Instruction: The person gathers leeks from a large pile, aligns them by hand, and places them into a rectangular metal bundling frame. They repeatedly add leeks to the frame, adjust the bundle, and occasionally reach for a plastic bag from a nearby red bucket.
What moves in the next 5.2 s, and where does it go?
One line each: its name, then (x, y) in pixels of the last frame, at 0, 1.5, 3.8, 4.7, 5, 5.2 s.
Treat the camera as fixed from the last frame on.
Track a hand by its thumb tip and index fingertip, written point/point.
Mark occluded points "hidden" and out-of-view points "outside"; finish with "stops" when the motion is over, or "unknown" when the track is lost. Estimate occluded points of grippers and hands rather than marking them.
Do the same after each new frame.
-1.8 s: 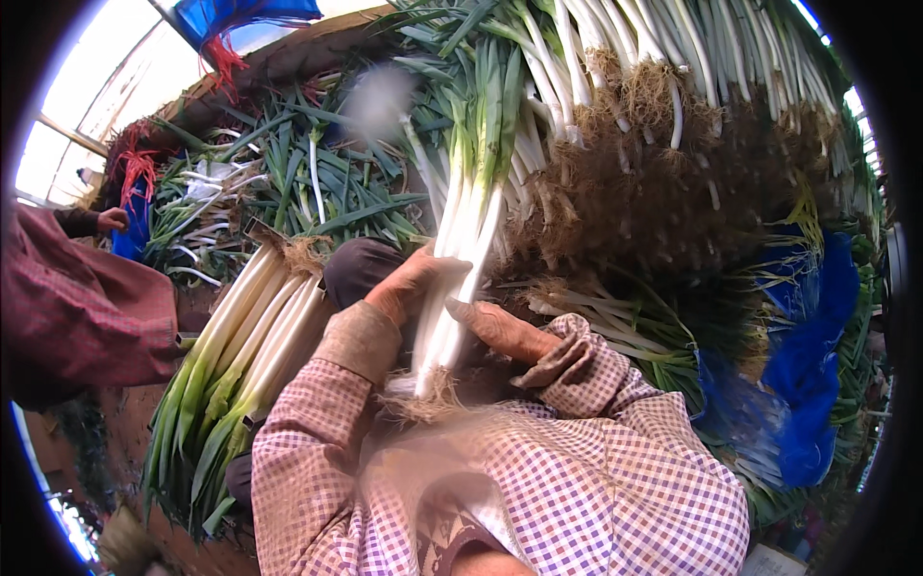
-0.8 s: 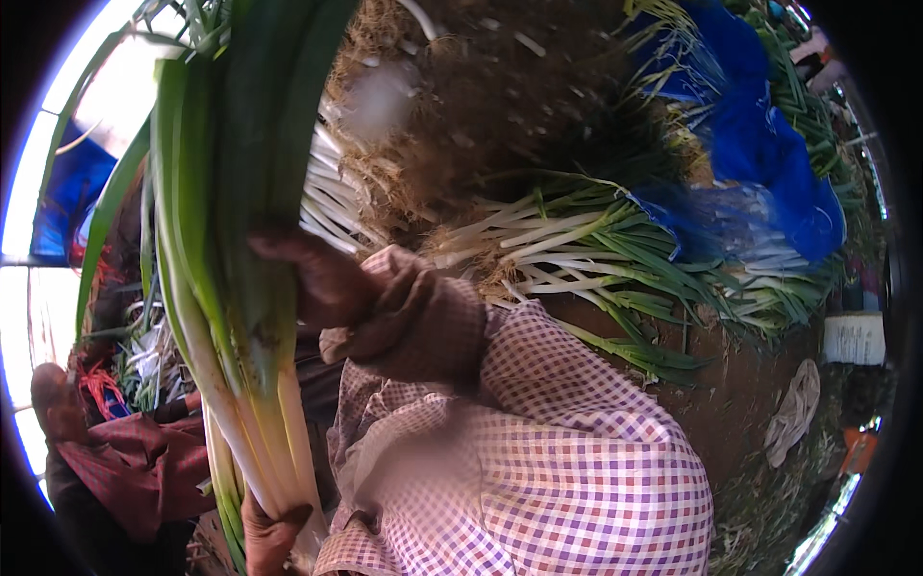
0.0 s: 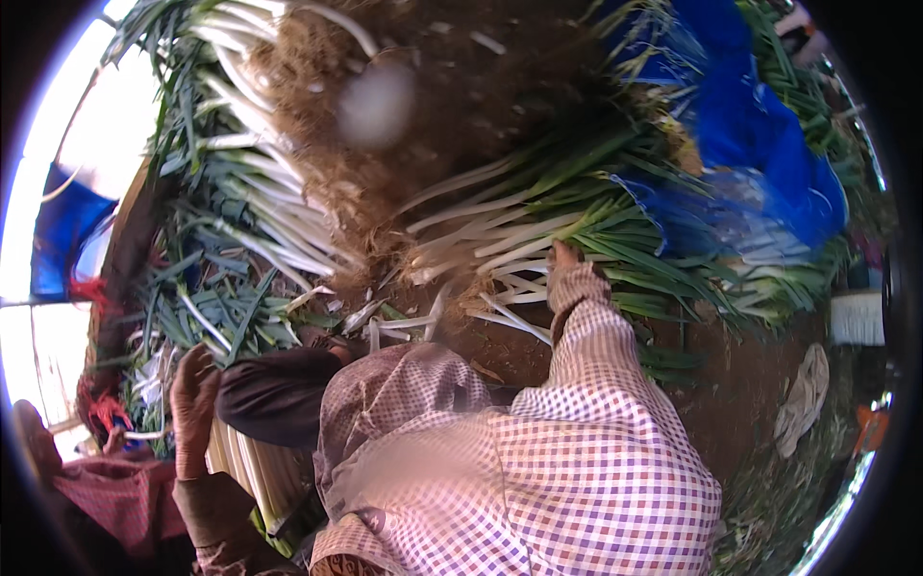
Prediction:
bunch of slender leeks: (555, 235) hidden hidden (422, 322) stops
bunch of thick leeks: hidden (256, 228) (299, 295) (257, 374) (186, 369) (222, 247)
left hand: (213, 376)/(200, 344) (261, 381)/(252, 372) (330, 315)/(330, 303) (187, 364)/(197, 312) (136, 316)/(161, 272) (212, 191)/(237, 162)
right hand: (553, 239)/(557, 241) (328, 260)/(333, 232) (332, 330)/(338, 331) (339, 462)/(310, 389) (340, 469)/(286, 407) (353, 409)/(318, 372)

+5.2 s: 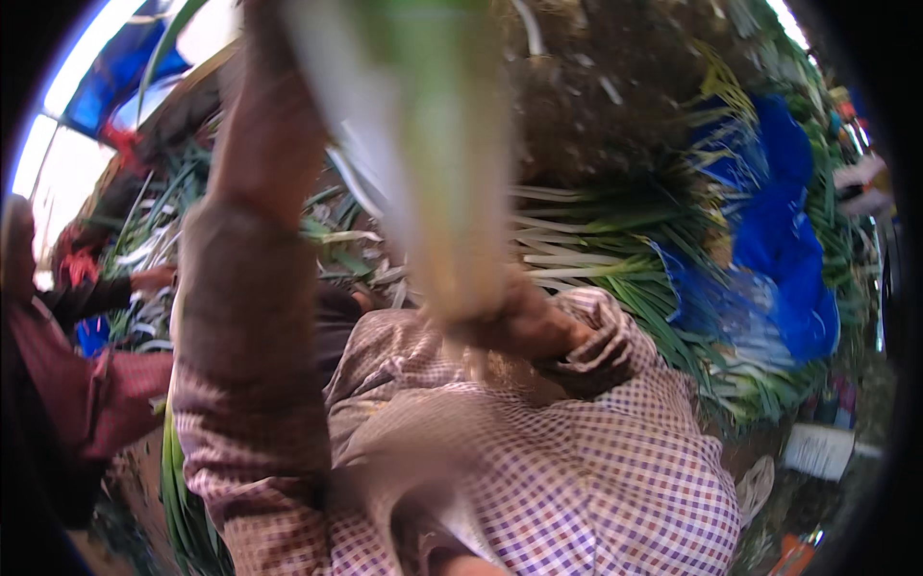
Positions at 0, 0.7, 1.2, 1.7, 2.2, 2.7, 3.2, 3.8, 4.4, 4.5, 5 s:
small bunch of leeks: hidden hidden (387, 136) (387, 136) (372, 132) (344, 139) (326, 136) (326, 136) hidden hidden hidden
single thick leek: (375, 59) (375, 59) (375, 59) (375, 59) (375, 59) (375, 59) (375, 59) (361, 56) (313, 159) (287, 191) (125, 387)
left hand: (464, 75)/(457, 70) (357, 217)/(359, 211) (377, 208)/(385, 205) (379, 216)/(391, 212) (376, 220)/(387, 215) (381, 218)/(392, 213) (385, 220)/(396, 216) (380, 210)/(388, 206) (316, 187)/(321, 191) (299, 185)/(318, 190) (105, 411)/(108, 386)
right hand: (456, 328)/(438, 280) (399, 230)/(414, 213) (406, 202)/(428, 179) (412, 198)/(432, 174) (398, 198)/(416, 191) (394, 216)/(403, 206) (397, 177)/(409, 155) (410, 76)/(413, 63) (354, 180)/(360, 167) (354, 221)/(354, 199) (235, 301)/(209, 293)

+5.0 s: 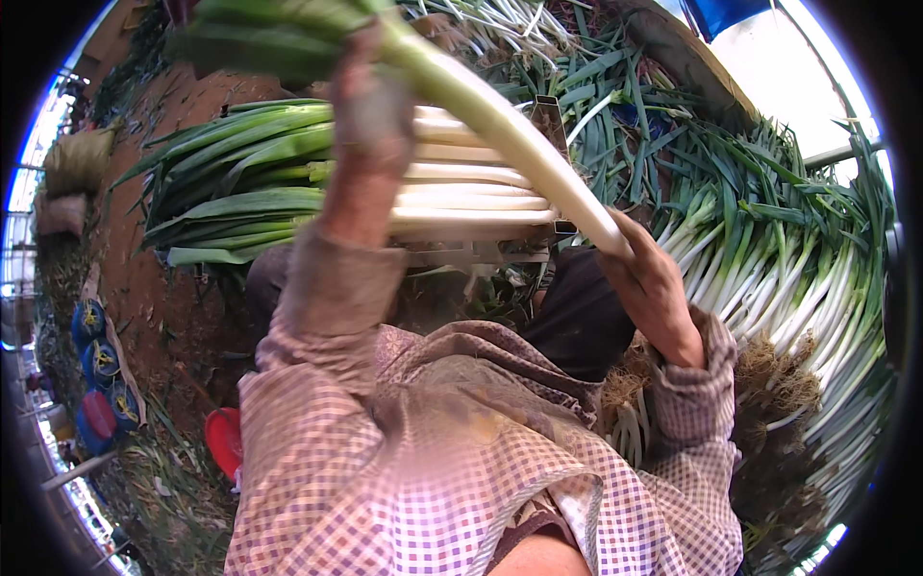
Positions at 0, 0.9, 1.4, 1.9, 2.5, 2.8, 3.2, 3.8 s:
single thick leek: (447, 84) (352, 222) (343, 229) (358, 239) (369, 205) stops
left hand: (365, 31)/(395, 23) (320, 240)/(321, 206) (304, 250)/(303, 212) (293, 254)/(299, 223) (343, 208)/(344, 183) (462, 238)/(472, 213) (498, 248)/(506, 229) (512, 261)/(522, 245)
right hand: (605, 259)/(607, 215) (484, 231)/(469, 204) (486, 234)/(474, 206) (471, 258)/(461, 212) (704, 240)/(727, 235) (740, 311)/(754, 322) (798, 320)/(813, 327) (792, 344)/(790, 353)

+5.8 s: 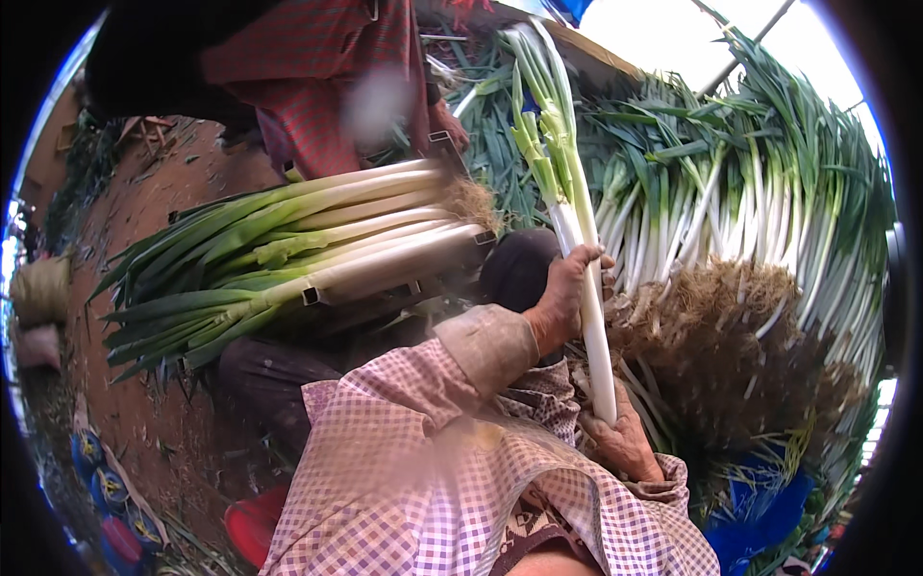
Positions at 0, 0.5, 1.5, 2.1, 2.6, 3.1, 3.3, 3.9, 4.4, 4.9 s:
pair of thick leeks: (573, 223) (336, 261) (279, 252) (312, 262) (313, 253) (294, 253) stops
bunch of three long leeks: hidden hidden hidden hidden hidden (714, 186) (714, 186) (710, 187) (685, 207) (687, 257)
left hand: (594, 251)/(599, 257) (401, 299)/(419, 249) (291, 278)/(297, 268) (299, 275)/(285, 251) (283, 270)/(274, 239) (446, 264)/(444, 237) (513, 277)/(524, 251) (502, 280)/(512, 258) (606, 294)/(593, 275) (625, 367)/(614, 369)
right hand: (584, 423)/(597, 377) (538, 393)/(525, 351) (424, 215)/(415, 202) (434, 255)/(424, 240) (439, 219)/(437, 197) (670, 246)/(704, 243) (681, 235)/(716, 222) (670, 250)/(681, 242) (631, 264)/(616, 262) (636, 314)/(618, 306)

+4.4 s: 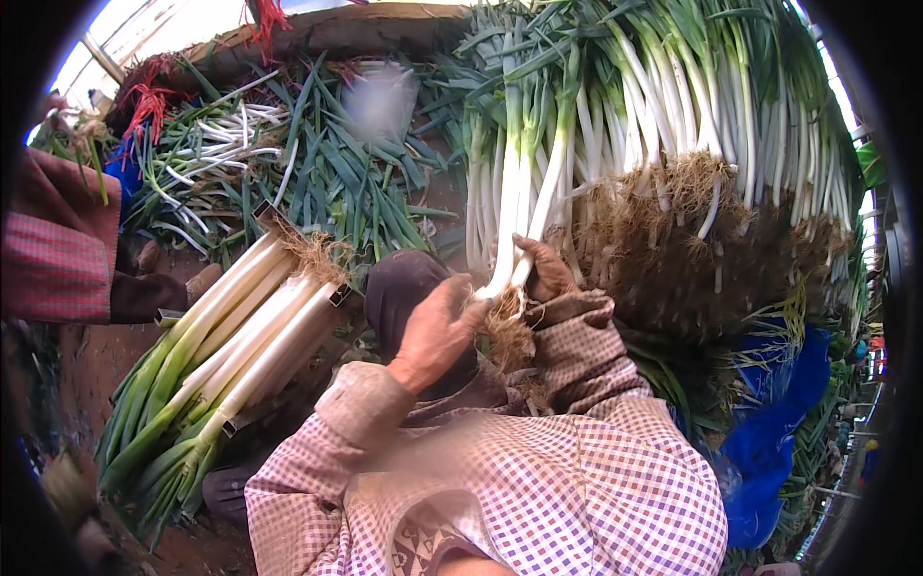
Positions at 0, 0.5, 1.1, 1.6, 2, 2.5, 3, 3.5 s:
bunch of three long leeks: (531, 166) (537, 246) (460, 314) (155, 425) (177, 411) (206, 391) (197, 401) (197, 388)
left hand: (485, 302)/(468, 280) (543, 364)/(537, 362) (437, 226)/(507, 215) (62, 419)/(58, 358) (142, 462)/(139, 446) (159, 456)/(159, 441) (166, 456)/(170, 451) (164, 427)/(164, 423)
right hand: (515, 236)/(500, 240) (540, 291)/(518, 290) (553, 407)/(525, 384) (374, 361)/(363, 343) (271, 326)/(275, 306) (251, 338)/(254, 315) (254, 295)/(257, 289) (268, 299)/(262, 276)

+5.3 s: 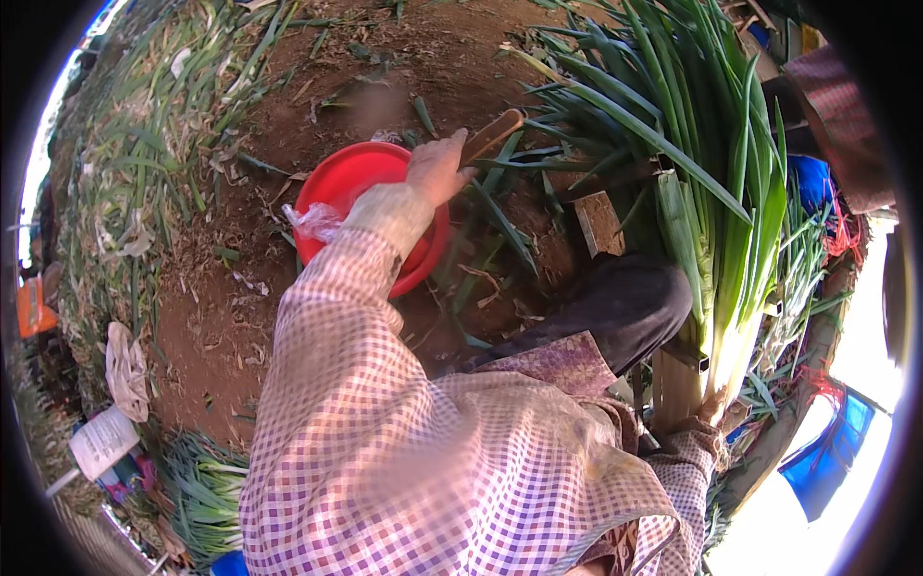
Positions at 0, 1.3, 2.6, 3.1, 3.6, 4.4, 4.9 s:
long knife with wooden handle: (459, 158) (424, 132) stops
clear plastic bag with red contents: hidden hidden hidden hidden hidden (389, 224) (666, 340)
left hand: (478, 169)/(470, 140) (399, 145)/(398, 139) (390, 239)/(377, 249) (406, 269)/(401, 265) (396, 264)/(390, 258) (368, 207)/(374, 207) (655, 326)/(651, 323)

